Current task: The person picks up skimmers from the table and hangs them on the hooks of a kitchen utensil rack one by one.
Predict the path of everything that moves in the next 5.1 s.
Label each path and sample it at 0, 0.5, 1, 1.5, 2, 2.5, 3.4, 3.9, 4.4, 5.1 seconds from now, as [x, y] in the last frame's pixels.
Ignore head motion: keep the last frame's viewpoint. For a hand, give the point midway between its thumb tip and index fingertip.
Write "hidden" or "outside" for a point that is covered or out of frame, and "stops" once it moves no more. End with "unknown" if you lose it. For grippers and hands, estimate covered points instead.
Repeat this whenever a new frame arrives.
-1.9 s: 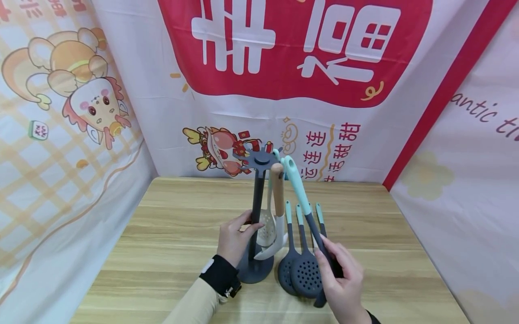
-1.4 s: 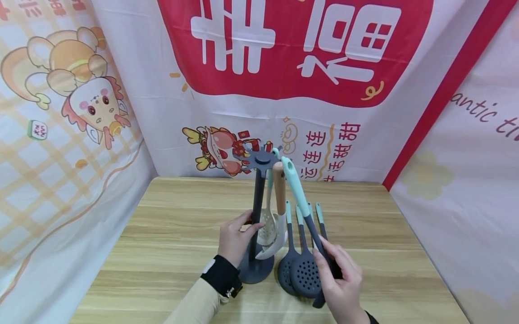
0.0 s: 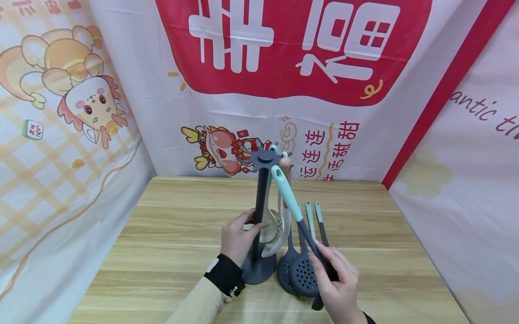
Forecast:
dark gray skimmer with mint handle: [308, 238] [307, 237] [307, 238] [306, 237] [305, 238] [302, 238] [288, 239] [282, 238] [277, 237] [275, 233]
right hand: [308, 248] [307, 248] [306, 248] [305, 247] [304, 247] [300, 248] [284, 252] [279, 251] [273, 249] [270, 242]

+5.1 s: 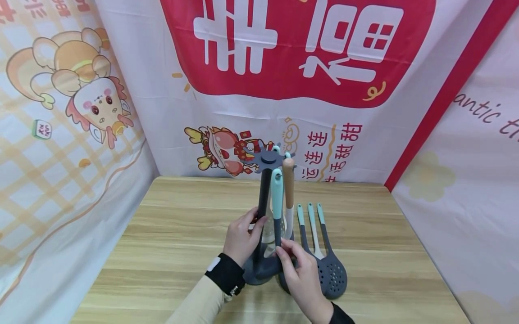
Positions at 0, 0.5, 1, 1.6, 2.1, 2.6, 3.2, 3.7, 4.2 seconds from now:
right hand: [273, 243] [274, 240] [274, 236] [274, 237] [281, 235] [300, 228] [311, 229] [318, 233] [323, 237]

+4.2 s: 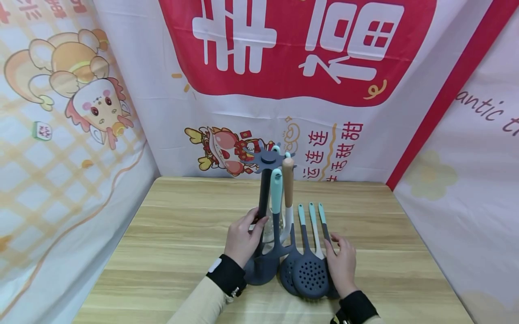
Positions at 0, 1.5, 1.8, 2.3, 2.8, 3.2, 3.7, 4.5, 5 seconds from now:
dark gray skimmer with mint handle: [328, 242] [328, 242] [328, 242] [331, 243] [331, 243] [330, 242] [330, 242] [336, 241] [342, 238]
right hand: [324, 237] [328, 242] [328, 243] [328, 245] [327, 248] [327, 248] [327, 248] [332, 244] [338, 238]

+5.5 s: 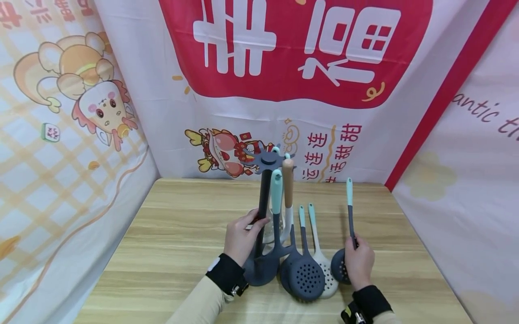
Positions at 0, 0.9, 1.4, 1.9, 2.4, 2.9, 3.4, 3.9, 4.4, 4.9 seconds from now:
dark gray skimmer with mint handle: [353, 234] [347, 223] [338, 217] [331, 217] [319, 233] [316, 232] [314, 229] stops
right hand: [347, 235] [343, 228] [334, 225] [329, 232] [322, 244] stops

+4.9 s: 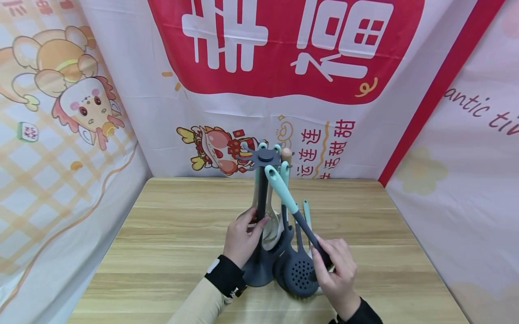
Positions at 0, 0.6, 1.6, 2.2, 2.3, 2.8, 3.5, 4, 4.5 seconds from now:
dark gray skimmer with mint handle: [305, 226] [300, 229] [292, 232] [285, 234] [284, 235] [277, 233] [271, 230] stops
right hand: [312, 241] [304, 247] [292, 251] [283, 254] [282, 254] [272, 251] [265, 243] stops

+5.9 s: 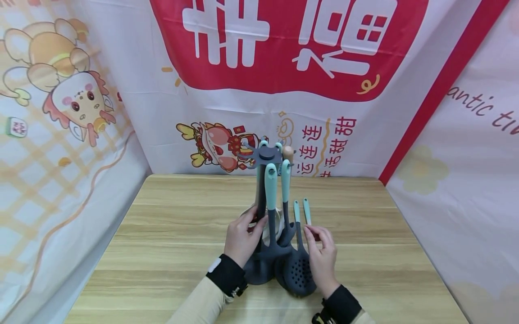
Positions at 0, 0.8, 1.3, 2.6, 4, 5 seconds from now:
right hand: [302, 228] [301, 233] [299, 237] [294, 245] [296, 243] [298, 240]

